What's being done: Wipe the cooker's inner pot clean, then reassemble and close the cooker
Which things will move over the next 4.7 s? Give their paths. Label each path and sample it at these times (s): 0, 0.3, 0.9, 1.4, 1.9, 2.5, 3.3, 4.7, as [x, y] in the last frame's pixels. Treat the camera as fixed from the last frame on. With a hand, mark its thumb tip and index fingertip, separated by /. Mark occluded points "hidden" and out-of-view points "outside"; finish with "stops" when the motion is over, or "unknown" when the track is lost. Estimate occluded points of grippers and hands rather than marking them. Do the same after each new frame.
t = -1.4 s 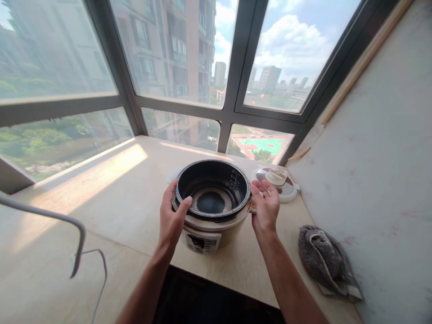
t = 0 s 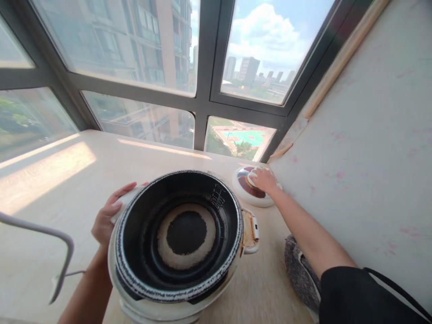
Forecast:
white and maroon cooker lid: [253, 185] [254, 186] [285, 185] hidden hidden [126, 302] hidden [165, 266]
left hand: [124, 199]/[135, 184] [123, 201]/[134, 185] [120, 206]/[131, 187] [118, 206]/[133, 187] unknown
right hand: [250, 176]/[256, 171] [252, 175]/[256, 172] [275, 150]/[282, 156] [227, 160]/[251, 159] [163, 196]/[188, 179] [162, 197]/[185, 176] unknown

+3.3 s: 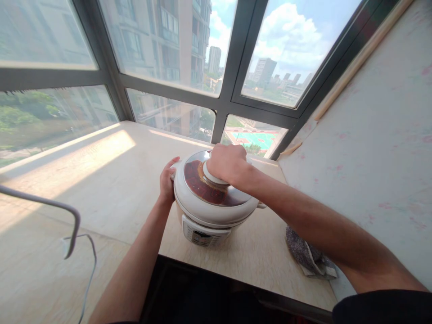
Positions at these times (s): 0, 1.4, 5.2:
white and gold electric cooker body: [211, 222] [211, 222] [298, 248]
white and maroon cooker lid: hidden [215, 187] [313, 212]
left hand: [174, 167]/[178, 160] [173, 168]/[177, 160] [271, 201]/[263, 190]

